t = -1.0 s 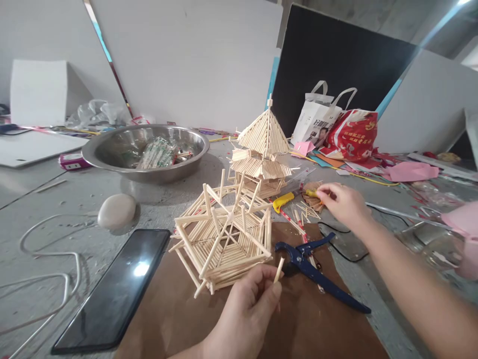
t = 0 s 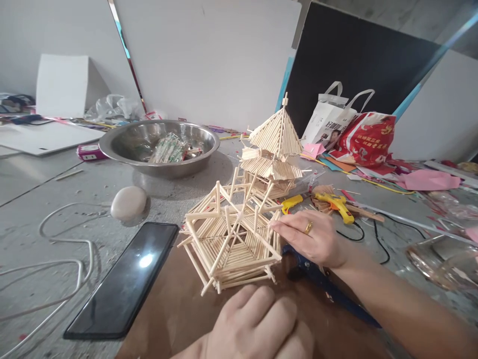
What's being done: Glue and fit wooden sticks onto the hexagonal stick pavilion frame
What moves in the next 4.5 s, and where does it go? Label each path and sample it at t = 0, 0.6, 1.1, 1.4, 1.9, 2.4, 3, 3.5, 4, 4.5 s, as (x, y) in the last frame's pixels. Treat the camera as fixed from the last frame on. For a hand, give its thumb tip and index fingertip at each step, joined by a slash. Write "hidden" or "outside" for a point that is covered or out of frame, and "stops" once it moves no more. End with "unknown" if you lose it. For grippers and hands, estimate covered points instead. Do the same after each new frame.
short wooden stick: (274, 219) (264, 218) (263, 216) stops
right hand: (284, 231)/(272, 228) (272, 230)/(262, 226) (271, 229)/(260, 225) (271, 229)/(259, 225) (269, 227)/(259, 224) (268, 228)/(260, 223) (269, 227)/(259, 223) (272, 224)/(263, 222) (268, 214)/(265, 210) (266, 211)/(265, 211)

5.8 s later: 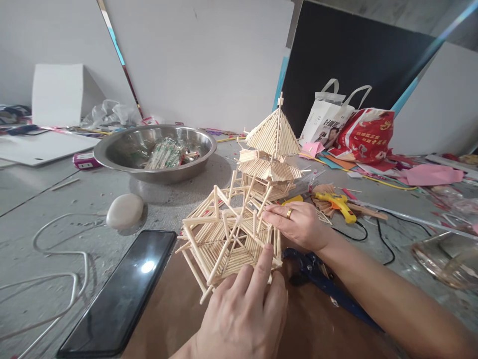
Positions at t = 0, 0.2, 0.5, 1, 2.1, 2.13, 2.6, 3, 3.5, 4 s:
left hand: (274, 290)/(277, 278) (274, 290)/(276, 281) (273, 293)/(277, 280) (274, 292)/(276, 286) (276, 290)/(280, 262) (276, 290)/(279, 262) (275, 290)/(276, 265) (273, 289)/(274, 264) stops
right hand: (274, 222)/(262, 217) (273, 223)/(262, 218) (272, 224)/(262, 216) (272, 223)/(261, 217) (270, 224)/(261, 216) (270, 224)/(260, 216) (269, 225)/(260, 216) (266, 233)/(267, 204) (262, 236)/(264, 203) (262, 235)/(265, 202)

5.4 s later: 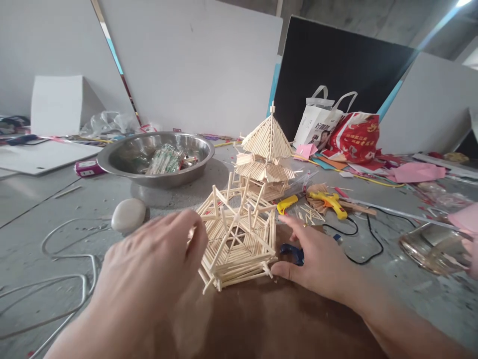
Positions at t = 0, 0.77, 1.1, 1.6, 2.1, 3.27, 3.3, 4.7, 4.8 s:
short wooden stick: hidden hidden hidden hidden (312, 214) (303, 210) (304, 215) (264, 234) (262, 237)
left hand: (200, 230)/(193, 242) (202, 212)/(198, 206) (197, 224)/(197, 204) (194, 232)/(194, 208) unknown
right hand: (271, 262)/(278, 217) (278, 251)/(270, 224) (283, 235)/(276, 221) (319, 207)/(314, 204) (316, 218)/(305, 214) (314, 211)/(304, 210) (314, 216)/(302, 215) (266, 233)/(266, 229) (268, 236)/(266, 235)

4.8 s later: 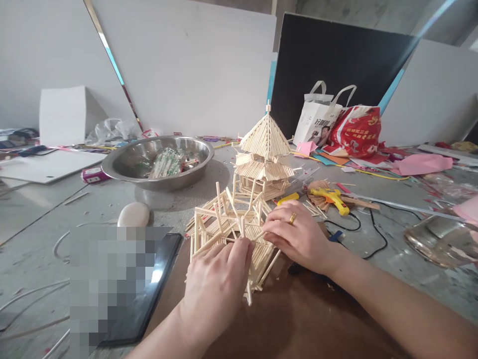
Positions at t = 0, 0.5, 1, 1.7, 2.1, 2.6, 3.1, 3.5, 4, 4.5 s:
short wooden stick: (261, 235) (257, 236) (256, 235) (256, 235) (261, 232) (311, 205) hidden hidden hidden hidden
left hand: (247, 252)/(247, 259) (248, 252)/(246, 263) (239, 250)/(237, 246) (243, 250)/(237, 261) (243, 251)/(238, 259) (240, 255)/(239, 256) (241, 253)/(239, 251) stops
right hand: (267, 233)/(265, 233) (267, 235)/(263, 237) (266, 232)/(264, 233) (267, 231)/(263, 233) (272, 234)/(267, 234) (314, 206)/(315, 210) (307, 215)/(307, 212) (305, 217)/(306, 214) (312, 208)/(312, 205) (309, 209)/(308, 205)

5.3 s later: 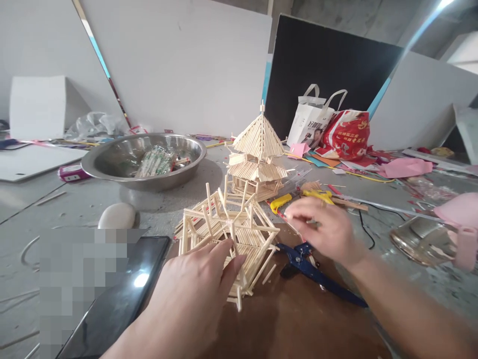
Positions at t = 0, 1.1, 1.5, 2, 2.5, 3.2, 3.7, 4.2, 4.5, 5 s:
short wooden stick: (270, 274) (265, 293) (269, 300) (255, 236) (246, 248) (241, 247) stops
short wooden stick: (291, 226) (276, 311) stops
left hand: (233, 258)/(230, 256) (236, 261)/(230, 254) (233, 261)/(230, 256) (236, 261)/(231, 252) (237, 258)/(230, 255) (234, 257)/(230, 261) (225, 259)/(230, 259) (225, 260)/(228, 267) stops
right hand: (290, 219)/(287, 218) (276, 291)/(277, 296) (280, 298)/(280, 303) (264, 252)/(256, 247) (255, 249)/(250, 245) (252, 248)/(248, 246) (247, 245)/(246, 246) (252, 246)/(246, 243) stops

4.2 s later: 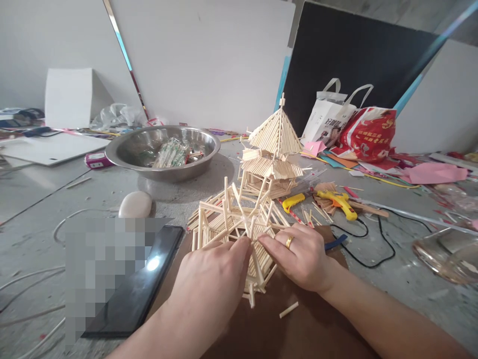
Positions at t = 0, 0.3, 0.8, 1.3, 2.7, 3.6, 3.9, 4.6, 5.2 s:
short wooden stick: (255, 241) (255, 241) (256, 241) (256, 240) (255, 242) (255, 241) (253, 242) (253, 241) (300, 273)
left hand: (239, 254)/(241, 261) (239, 257)/(240, 265) (240, 254)/(240, 264) (240, 255)/(240, 266) (240, 255)/(240, 264) (240, 254)/(241, 262) (234, 260)/(239, 261) (230, 270)/(235, 268) (292, 347)/(323, 327)
right hand: (268, 242)/(261, 239) (266, 241)/(261, 238) (267, 240)/(261, 237) (268, 239)/(261, 237) (266, 242)/(258, 238) (266, 241)/(260, 238) (266, 240)/(259, 239) (265, 241)/(260, 239) (300, 270)/(300, 267)

